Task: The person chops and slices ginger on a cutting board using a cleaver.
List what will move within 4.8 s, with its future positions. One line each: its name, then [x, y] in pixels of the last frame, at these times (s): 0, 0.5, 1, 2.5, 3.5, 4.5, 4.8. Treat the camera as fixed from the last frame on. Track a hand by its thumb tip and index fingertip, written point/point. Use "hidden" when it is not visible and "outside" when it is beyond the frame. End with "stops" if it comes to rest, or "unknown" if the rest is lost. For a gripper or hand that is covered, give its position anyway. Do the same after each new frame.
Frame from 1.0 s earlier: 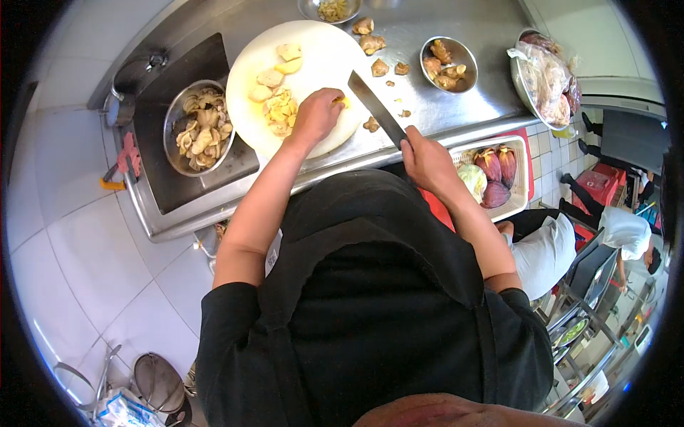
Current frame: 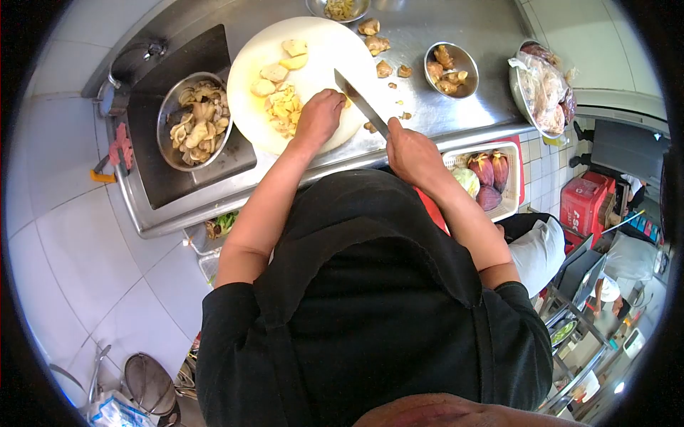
steel cleaver with wooden handle: [363, 105] [356, 94] [351, 93] [343, 86] [355, 93] [354, 102] [362, 121]
left hand: [341, 100]/[343, 98] [341, 100]/[343, 97] [341, 99]/[340, 96] [341, 102]/[338, 94] [337, 103]/[335, 97] [290, 77]/[290, 73] [342, 99]/[329, 97]
right hand: [394, 136]/[397, 133] [387, 123]/[391, 119] [382, 123]/[385, 116] [362, 136]/[364, 118] [376, 133]/[377, 123] [391, 140]/[389, 120] [388, 142]/[384, 118]

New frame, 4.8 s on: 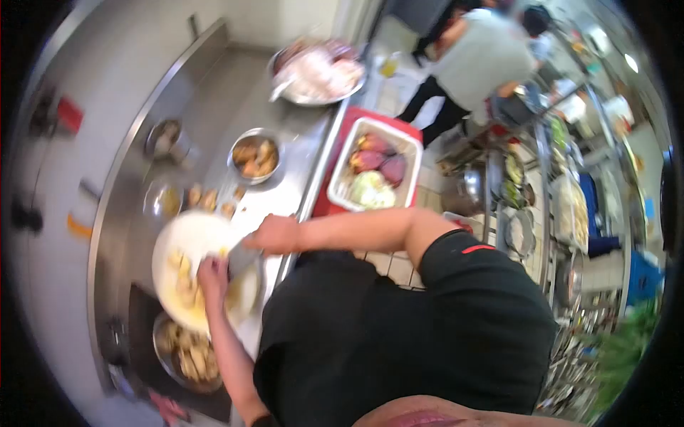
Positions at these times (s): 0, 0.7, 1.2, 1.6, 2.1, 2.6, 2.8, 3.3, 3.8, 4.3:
steel cleaver with wooden handle: [243, 257] [251, 227] [243, 243] [180, 186] [205, 200] [226, 207] [247, 239] [212, 241] [214, 246] [215, 248]
small bunch of cut ginger: [222, 253] [222, 253] [221, 253] [163, 198] hidden hidden hidden hidden hidden hidden
peeled ginger chunk: [187, 298] [187, 298] [187, 298] [187, 298] [187, 298] [187, 298] [189, 299] [194, 303] [199, 306] [196, 317]
left hand: [224, 257]/[219, 264] [235, 272]/[221, 263] [222, 254]/[213, 245] [160, 197]/[151, 191] [150, 201]/[148, 199] [153, 250]/[145, 241] [191, 289]/[185, 281] [209, 286]/[203, 281] [205, 302]/[197, 296] [194, 311]/[184, 306]
right hand: [269, 249]/[250, 241] [274, 224]/[279, 222] [259, 236]/[268, 236] [195, 185]/[200, 179] [218, 203]/[225, 203] [246, 214]/[254, 215] [271, 239]/[277, 240] [246, 260]/[234, 252] [256, 273]/[237, 257] [291, 239]/[288, 226]

